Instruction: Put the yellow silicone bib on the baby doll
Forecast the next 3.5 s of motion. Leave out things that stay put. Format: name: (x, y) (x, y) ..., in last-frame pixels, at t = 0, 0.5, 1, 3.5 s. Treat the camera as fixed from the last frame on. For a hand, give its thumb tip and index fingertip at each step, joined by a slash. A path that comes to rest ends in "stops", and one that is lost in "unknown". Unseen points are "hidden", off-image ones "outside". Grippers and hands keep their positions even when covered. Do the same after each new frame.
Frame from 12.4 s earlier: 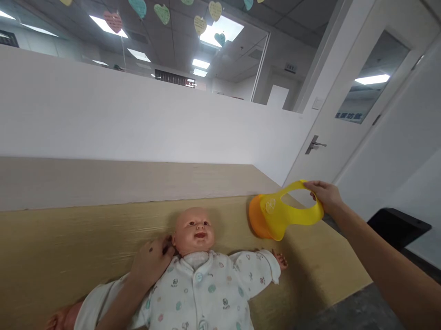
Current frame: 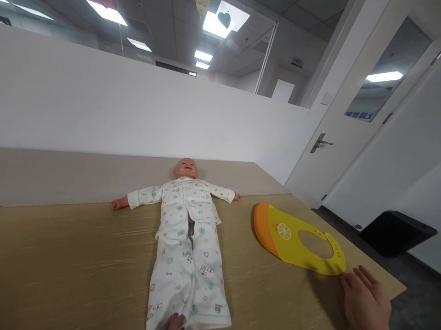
yellow silicone bib with orange pocket: (291, 237) (291, 237) (290, 236) (259, 281)
left hand: (197, 172)/(197, 174) (202, 162)/(203, 170) (202, 161)/(205, 168) (192, 261)/(195, 245)

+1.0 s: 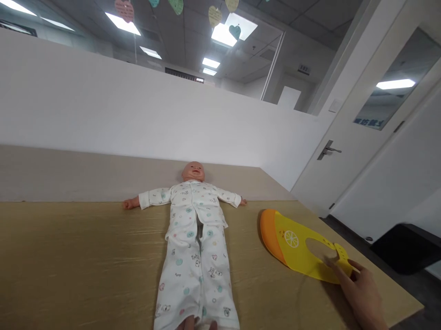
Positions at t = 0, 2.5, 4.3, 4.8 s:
yellow silicone bib with orange pocket: (298, 244) (272, 283) (192, 204) (193, 205)
left hand: (210, 165)/(213, 172) (208, 260)/(208, 246) (181, 178)/(186, 178) (179, 177)/(185, 173)
right hand: (334, 263)/(343, 261) (318, 190)/(306, 169) (207, 171)/(205, 173) (204, 178)/(202, 174)

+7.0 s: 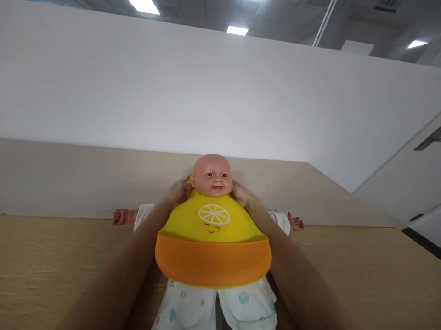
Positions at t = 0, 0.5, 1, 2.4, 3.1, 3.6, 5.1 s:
yellow silicone bib with orange pocket: (214, 230) (215, 231) (217, 232) (222, 232) stops
left hand: (196, 190)/(201, 175) (195, 189)/(186, 167) (195, 189)/(186, 166) (196, 177)/(192, 180) (197, 181)/(193, 180) (199, 181)/(196, 181) (196, 179)/(199, 180)
right hand: (219, 183)/(213, 181) (220, 186)/(214, 182) (220, 184)/(213, 181) (221, 184)/(218, 184) (222, 182)/(221, 180) (222, 182)/(221, 182) (221, 184)/(224, 185)

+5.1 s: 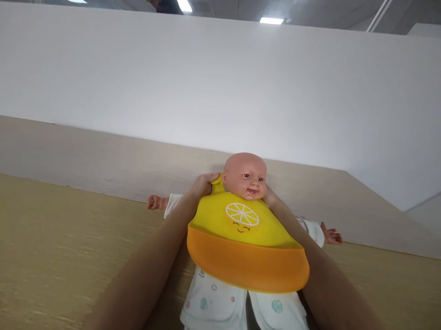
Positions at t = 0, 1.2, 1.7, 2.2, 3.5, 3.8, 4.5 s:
left hand: (222, 176)/(224, 177) (220, 175)/(222, 177) (223, 175)/(223, 182) (223, 183)/(219, 189) (218, 179)/(216, 184) (218, 179)/(219, 178) (219, 180)/(220, 184)

